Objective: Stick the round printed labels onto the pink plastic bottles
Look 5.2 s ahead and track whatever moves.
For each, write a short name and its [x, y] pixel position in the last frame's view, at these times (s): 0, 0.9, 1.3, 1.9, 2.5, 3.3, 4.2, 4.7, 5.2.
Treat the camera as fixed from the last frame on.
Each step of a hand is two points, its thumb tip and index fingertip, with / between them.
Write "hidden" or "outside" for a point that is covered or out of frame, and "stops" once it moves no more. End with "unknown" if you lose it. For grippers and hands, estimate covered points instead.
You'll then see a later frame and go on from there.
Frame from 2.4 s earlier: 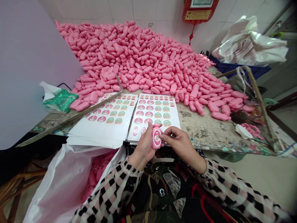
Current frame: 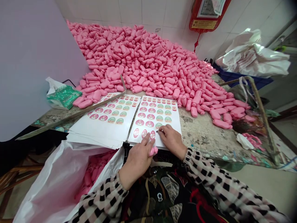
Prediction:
pink plastic bottle: [153, 151] [153, 152] [152, 153] [152, 153] [153, 152] [144, 153] [150, 141] stops
oval pink printed label: [153, 134] [153, 134] [153, 134] [153, 134] [152, 135] [159, 129] [151, 141] stops
left hand: [154, 151]/[156, 140] [151, 154]/[157, 141] [150, 154]/[158, 141] [150, 154]/[157, 141] [152, 153]/[159, 139] [151, 154]/[151, 142] [145, 126]/[157, 132] [158, 138]/[157, 133] [162, 146]/[156, 135]
right hand: [160, 132]/[160, 132] [159, 134]/[159, 136] [158, 136]/[158, 138] [158, 133]/[159, 136] [155, 133]/[158, 135] [162, 127]/[165, 131] [156, 139]/[158, 141] [157, 140]/[159, 142] [163, 136]/[165, 137]

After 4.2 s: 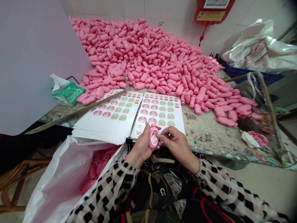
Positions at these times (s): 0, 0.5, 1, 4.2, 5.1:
pink plastic bottle: [154, 137] [154, 136] [154, 138] [94, 170] [94, 170]
pink plastic bottle: hidden hidden hidden [185, 120] [148, 139]
oval pink printed label: [155, 138] [156, 135] [155, 138] [94, 169] [94, 169]
left hand: [148, 122]/[160, 128] [161, 134]/[160, 130] [165, 142]/[159, 132] [168, 124]/[194, 138] [149, 134]/[149, 133]
right hand: [159, 135]/[161, 137] [160, 136]/[162, 138] [166, 133]/[168, 133] [187, 124]/[187, 119] [153, 143]/[152, 138]

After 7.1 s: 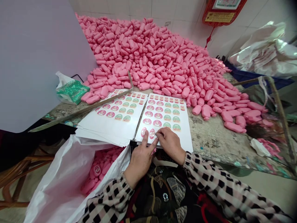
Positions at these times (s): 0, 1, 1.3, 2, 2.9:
pink plastic bottle: [154, 151] [155, 150] [154, 150] [144, 149] [156, 143]
oval pink printed label: [152, 133] [152, 133] [152, 133] [161, 127] [157, 144]
left hand: [152, 150]/[158, 137] [152, 150]/[158, 137] [152, 151]/[158, 138] [152, 147]/[149, 136] [152, 126]/[163, 129]
right hand: [158, 133]/[158, 136] [155, 132]/[158, 134] [155, 130]/[158, 132] [165, 126]/[167, 129] [161, 141]/[164, 143]

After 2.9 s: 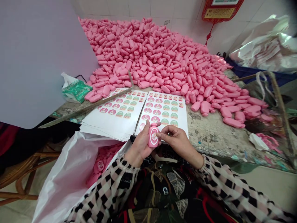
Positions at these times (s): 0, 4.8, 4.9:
right hand: [158, 134]/[161, 136] [195, 97]/[195, 93] [195, 99]/[195, 93]

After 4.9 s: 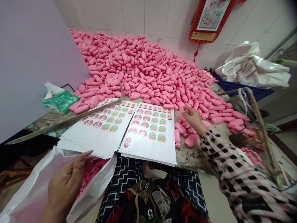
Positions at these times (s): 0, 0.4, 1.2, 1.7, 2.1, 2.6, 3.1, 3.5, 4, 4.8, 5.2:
pink plastic bottle: hidden [153, 147] [127, 160] [130, 159] [131, 159] [131, 160] hidden hidden hidden hidden hidden
right hand: [183, 113]/[183, 107] [155, 151]/[156, 142] [135, 138]/[136, 138] [134, 139]/[136, 140] [134, 139]/[135, 141] [133, 142]/[133, 144] [132, 141]/[133, 144] [133, 139]/[134, 142] [133, 138]/[135, 141] [129, 140]/[133, 143] [129, 140]/[134, 141]

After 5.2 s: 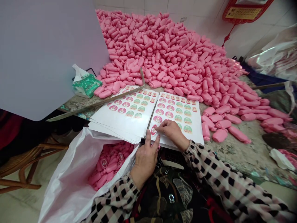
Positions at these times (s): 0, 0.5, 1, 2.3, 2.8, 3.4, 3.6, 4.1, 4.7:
pink plastic bottle: hidden hidden [155, 152] [161, 143] [163, 144] [105, 149] hidden hidden hidden
pink plastic bottle: [205, 131] [205, 131] [205, 131] [205, 131] [205, 131] [205, 131] [208, 128] [176, 158] [164, 155]
oval pink printed label: [154, 130] [157, 125] [168, 128] [161, 144] [163, 150] hidden hidden hidden hidden
small metal blade tool: hidden hidden hidden hidden hidden hidden hidden [188, 155] [180, 157]
left hand: [156, 148]/[159, 136] [156, 148]/[159, 136] [159, 152]/[159, 138] [156, 127]/[167, 130] [172, 141]/[168, 136] [106, 145]/[101, 140] [111, 144]/[105, 134] [186, 165]/[187, 146] [167, 146]/[166, 144]
right hand: [156, 128]/[160, 129] [159, 123]/[164, 125] [170, 128]/[174, 130] [166, 142]/[169, 143] [169, 147]/[168, 149] [206, 132]/[211, 130] [211, 133]/[215, 128] [185, 163]/[177, 155] [174, 161]/[171, 154]

